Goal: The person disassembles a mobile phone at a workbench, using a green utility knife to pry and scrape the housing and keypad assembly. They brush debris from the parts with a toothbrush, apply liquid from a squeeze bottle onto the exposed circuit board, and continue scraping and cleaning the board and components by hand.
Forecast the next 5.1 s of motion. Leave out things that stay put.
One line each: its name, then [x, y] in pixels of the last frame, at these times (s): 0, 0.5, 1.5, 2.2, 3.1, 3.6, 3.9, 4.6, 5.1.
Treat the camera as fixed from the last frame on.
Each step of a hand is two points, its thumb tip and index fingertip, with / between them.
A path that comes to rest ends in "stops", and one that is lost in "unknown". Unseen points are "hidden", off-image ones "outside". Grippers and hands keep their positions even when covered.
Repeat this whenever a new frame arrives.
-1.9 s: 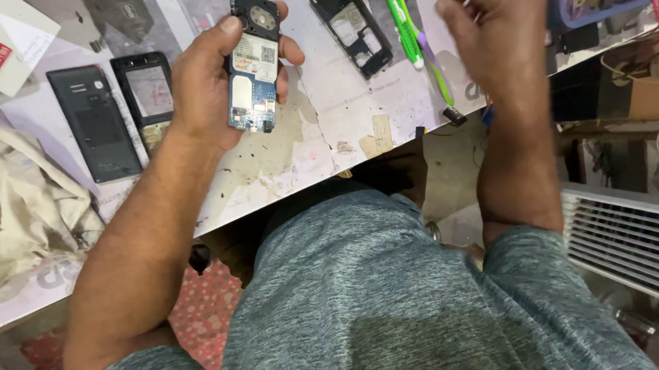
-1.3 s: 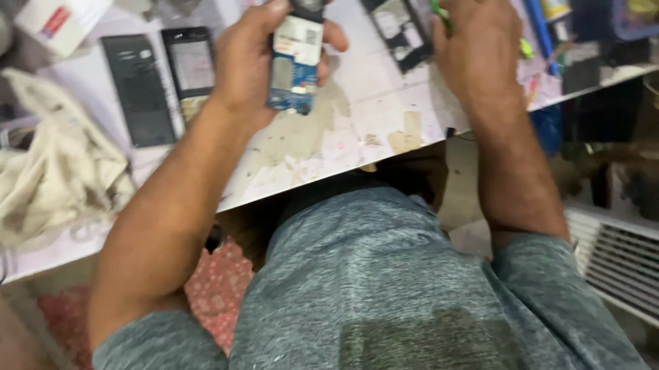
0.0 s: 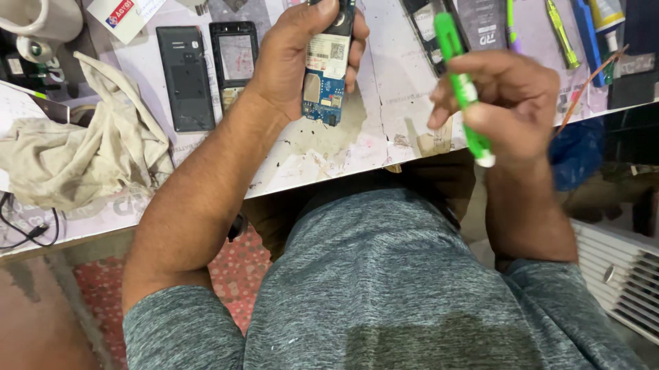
blue phone circuit board: [327, 62] [321, 66] [324, 73] [327, 76] [323, 66] [326, 61] stops
green utility knife: [462, 84] [438, 126] [422, 118] [427, 109] [416, 127] [414, 127] [420, 115] [416, 119] [422, 108]
metal shield cover with white QR label: [328, 54] [322, 61] [326, 73] [329, 75] [324, 59] [328, 53] stops
left hand: outside/[358, 32] [326, 10]/[350, 39] [334, 31]/[354, 49] [340, 30]/[357, 49] [328, 6]/[353, 32] [331, 4]/[354, 27] [337, 6]/[357, 27] [331, 7]/[350, 26] [336, 4]/[353, 22]
right hand: [463, 110]/[452, 63] [413, 117]/[428, 93] [400, 111]/[385, 75] [407, 103]/[392, 73] [394, 119]/[383, 91] [390, 120]/[385, 90] [399, 109]/[390, 84] [396, 113]/[390, 83] [404, 102]/[395, 78]

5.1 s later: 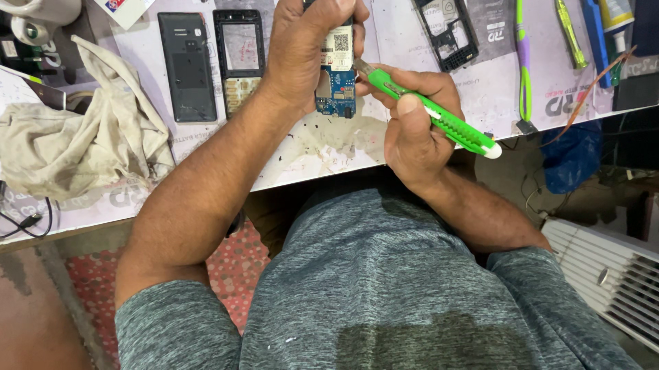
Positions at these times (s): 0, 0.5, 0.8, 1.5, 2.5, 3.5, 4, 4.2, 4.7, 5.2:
blue phone circuit board: [336, 53] [335, 55] [335, 55] [338, 55] [338, 60] [340, 64] stops
green utility knife: [428, 109] [429, 106] [430, 98] [430, 93] [433, 111] [441, 98] [442, 99] [441, 103] [452, 87] [443, 98]
metal shield cover with white QR label: [338, 46] [338, 49] [338, 49] [340, 49] [340, 53] [342, 63] stops
left hand: outside/[361, 18] outside/[361, 21] [346, 1]/[362, 22] outside/[363, 22] [351, 8]/[364, 28] [356, 19]/[368, 35] [359, 17]/[371, 34] [361, 18]/[371, 35] stops
right hand: [410, 102]/[402, 77] [415, 100]/[403, 75] [420, 94]/[404, 76] [424, 88]/[405, 73] [423, 101]/[411, 78] [421, 89]/[416, 60] [422, 91]/[418, 61] [422, 93]/[416, 63] [438, 82]/[424, 64] [423, 91]/[418, 62]

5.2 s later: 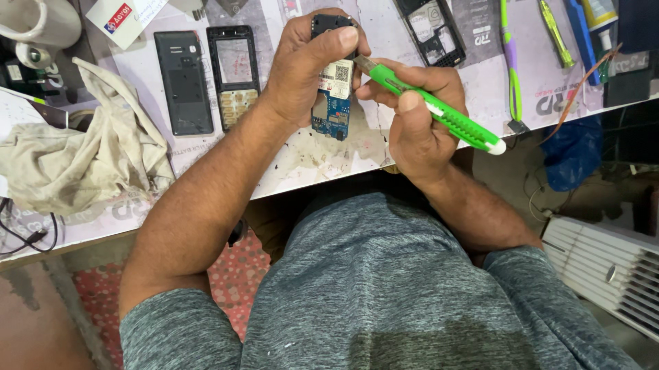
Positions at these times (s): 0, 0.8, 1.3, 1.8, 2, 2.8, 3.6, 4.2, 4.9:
blue phone circuit board: [333, 78] [331, 78] [333, 79] [333, 76] [332, 74] [333, 74] [331, 62] stops
green utility knife: [430, 105] [437, 87] [438, 82] [435, 97] [434, 106] [435, 107] [434, 114] [396, 137] [405, 131]
metal shield cover with white QR label: [336, 78] [336, 78] [337, 79] [337, 75] [335, 72] [337, 72] [330, 55] stops
left hand: [348, 37]/[360, 50] [351, 36]/[359, 52] [350, 38]/[360, 52] [348, 32]/[359, 48] [345, 28]/[358, 45] [351, 32]/[360, 45] [328, 8]/[355, 21] [311, 1]/[352, 1] outside
right hand: [410, 99]/[405, 71] [421, 78]/[408, 63] [424, 74]/[407, 60] [420, 90]/[409, 70] [416, 101]/[408, 75] [413, 98]/[406, 77] [411, 104]/[409, 86] [355, 127]/[365, 107] [391, 131]/[388, 109]

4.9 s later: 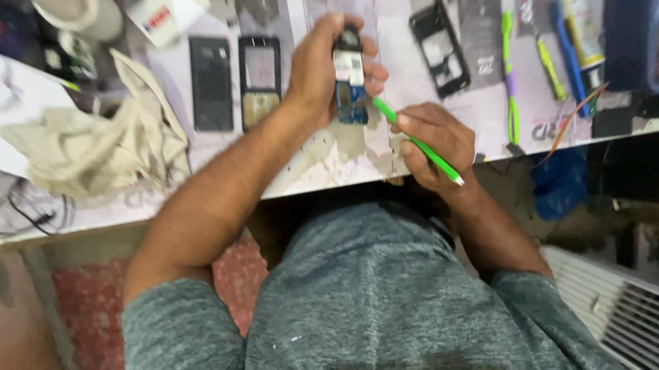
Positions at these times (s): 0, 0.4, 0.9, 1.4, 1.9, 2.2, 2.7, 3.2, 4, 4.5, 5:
blue phone circuit board: [349, 75] [349, 76] [347, 77] [348, 78] [347, 78] [347, 77] [347, 78] [346, 80] [342, 78] [344, 82] [347, 90]
green utility knife: [415, 139] [406, 137] [401, 134] [399, 137] [384, 142] [381, 143] [389, 143] [390, 146] [406, 142] [392, 168] [394, 167]
metal shield cover with white QR label: [349, 67] [348, 63] [348, 64] [349, 67] [347, 68] [347, 66] [399, 60] stops
left hand: [334, 15]/[360, 23] [334, 18]/[367, 40] [333, 20]/[367, 47] [335, 21]/[366, 45] [332, 20]/[364, 42] [332, 18]/[365, 43] [329, 19]/[365, 45] [331, 20]/[365, 51] [321, 13]/[369, 37] [325, 21]/[371, 42] [331, 25]/[378, 49]
right hand: [402, 139]/[401, 118] [395, 135]/[392, 116] [389, 134]/[387, 115] [388, 134]/[383, 119] [377, 147]/[367, 131] [376, 150]/[364, 134] [383, 145]/[374, 133] [381, 148]/[376, 137] [394, 143]/[398, 133] [377, 160]/[378, 152] [378, 162]/[379, 154]

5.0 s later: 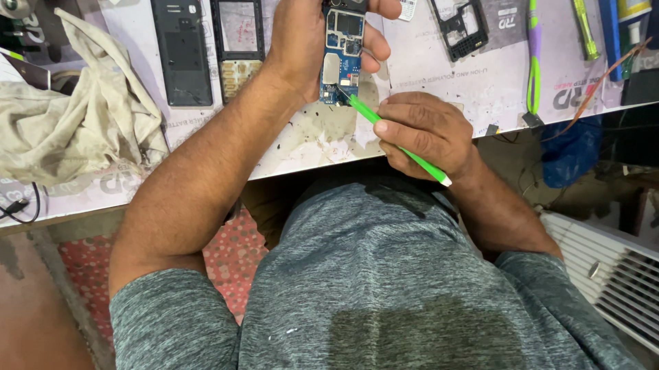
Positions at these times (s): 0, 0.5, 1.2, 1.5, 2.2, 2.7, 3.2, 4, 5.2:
green utility knife: [395, 137] [394, 138] [385, 138] [378, 138] [374, 137] [375, 135] [391, 139] [389, 133] [375, 134]
left hand: outside outside outside/[381, 12] outside/[376, 2] outside/[372, 0] outside/[372, 1] outside outside/[357, 3] outside/[354, 10]
right hand: [378, 131]/[379, 123] [376, 132]/[375, 123] [375, 142]/[366, 132] [369, 145]/[361, 134] [365, 143]/[355, 135] [365, 135]/[357, 131] [374, 134]/[378, 124] [377, 126]/[371, 119] [366, 132]/[357, 124]

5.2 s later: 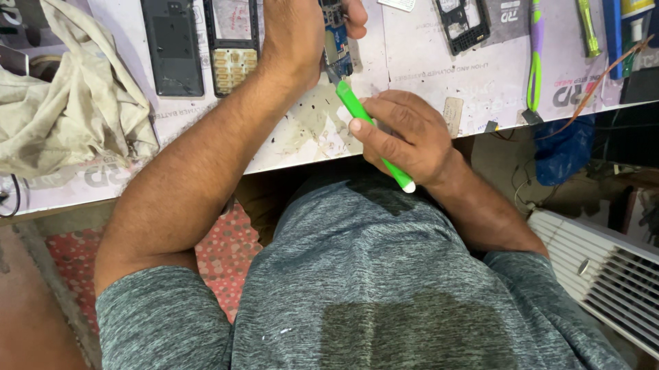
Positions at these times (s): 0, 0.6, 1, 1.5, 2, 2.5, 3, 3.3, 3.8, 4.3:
blue phone circuit board: [336, 31] [333, 28] [331, 28] [335, 26] [332, 9] [330, 19] [328, 16] [328, 17] [331, 19] [335, 21]
green utility knife: [372, 131] [363, 130] [366, 132] [374, 127] [376, 118] [368, 121] [364, 120] [373, 118] [379, 112] [382, 113]
left hand: outside/[352, 0] outside outside outside outside outside outside outside outside outside
right hand: [362, 129]/[354, 120] [351, 135]/[345, 122] [355, 132]/[351, 122] [351, 129]/[361, 110] [363, 110]/[363, 95] [359, 120]/[350, 105] [354, 127]/[347, 109] [361, 118]/[358, 103] [357, 116]/[371, 92] [358, 117]/[372, 90]

